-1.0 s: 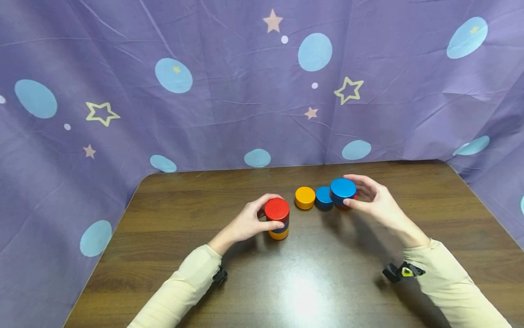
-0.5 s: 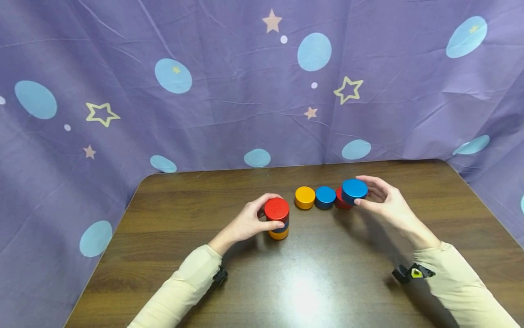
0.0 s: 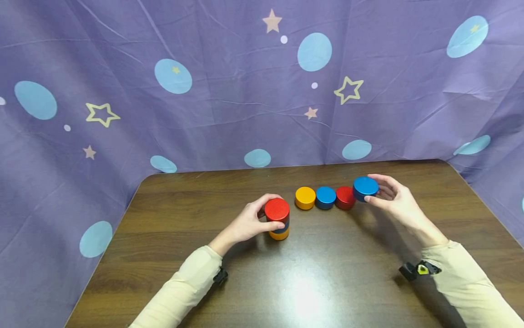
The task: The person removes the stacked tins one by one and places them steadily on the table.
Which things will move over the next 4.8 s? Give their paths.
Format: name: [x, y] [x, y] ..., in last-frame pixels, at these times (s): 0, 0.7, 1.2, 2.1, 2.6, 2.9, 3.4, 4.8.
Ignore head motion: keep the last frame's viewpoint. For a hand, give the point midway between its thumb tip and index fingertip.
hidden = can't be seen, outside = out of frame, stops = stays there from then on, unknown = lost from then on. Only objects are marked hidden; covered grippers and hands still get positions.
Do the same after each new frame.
right hand: [360, 187] [367, 188] [364, 194] [363, 195] [371, 186] [367, 186] [356, 190] [327, 197]

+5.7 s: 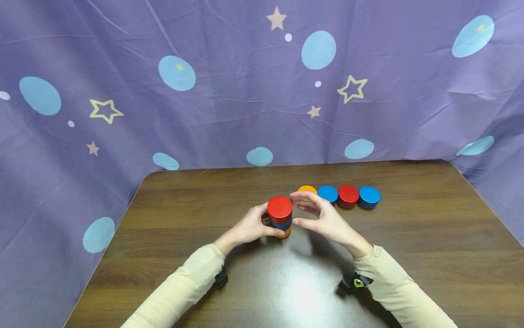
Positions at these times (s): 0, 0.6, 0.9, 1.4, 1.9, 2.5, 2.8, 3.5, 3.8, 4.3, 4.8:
red round tin: [280, 210] [280, 209] [286, 209] [300, 207] [309, 208] [325, 209] [334, 208] [355, 204] [364, 203] [376, 200] [393, 197]
right hand: [286, 208] [277, 207] [282, 207] [297, 206] [306, 206] [321, 208] [331, 207] [352, 203] [361, 202] [373, 200] [389, 197]

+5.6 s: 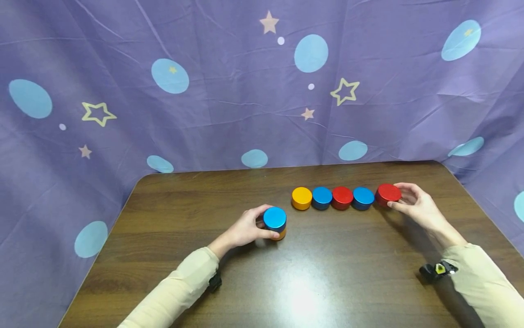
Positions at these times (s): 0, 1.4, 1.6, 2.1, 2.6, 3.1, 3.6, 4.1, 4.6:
right hand: [385, 195] [382, 195] [386, 192] [394, 185] [390, 186] [381, 191] [349, 202] [326, 208] [304, 218]

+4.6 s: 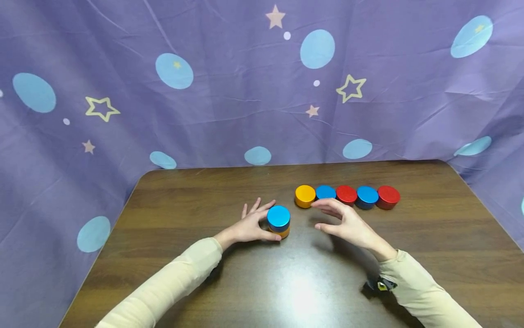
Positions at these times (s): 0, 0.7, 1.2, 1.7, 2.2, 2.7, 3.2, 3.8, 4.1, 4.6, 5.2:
blue round tin: [278, 219] [278, 219] [278, 218] [281, 219] [294, 218] [310, 216] [338, 205] [360, 196] [369, 194] [385, 189] [403, 187]
right hand: [308, 216] [284, 218] [276, 217] [277, 218] [289, 219] [306, 215] [334, 205] [356, 197] [366, 194] [384, 189] [400, 187]

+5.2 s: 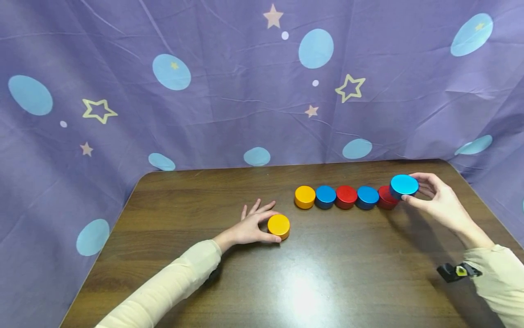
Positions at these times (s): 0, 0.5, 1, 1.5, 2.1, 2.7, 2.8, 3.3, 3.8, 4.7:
blue round tin: [404, 187] [414, 186] [415, 190] [411, 193] stops
orange round tin: [278, 227] [278, 227] [278, 227] [278, 227] [278, 227] [279, 227] [279, 227] [278, 225] [277, 219] [279, 202]
right hand: [401, 187] [411, 187] [413, 190] [406, 193] [406, 197] [405, 197] [405, 197] [406, 192] [402, 193] [381, 211]

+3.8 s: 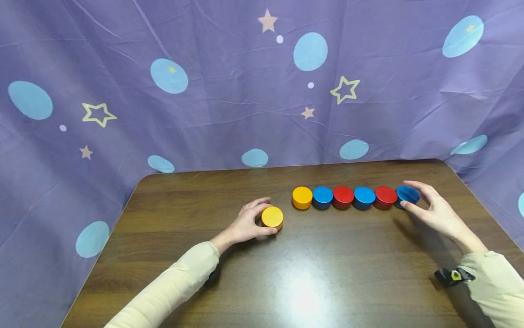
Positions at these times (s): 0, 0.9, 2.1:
orange round tin: [272, 219] [275, 202] [282, 199]
left hand: [270, 220] [271, 203] [279, 198]
right hand: [398, 192] [377, 210] [373, 215]

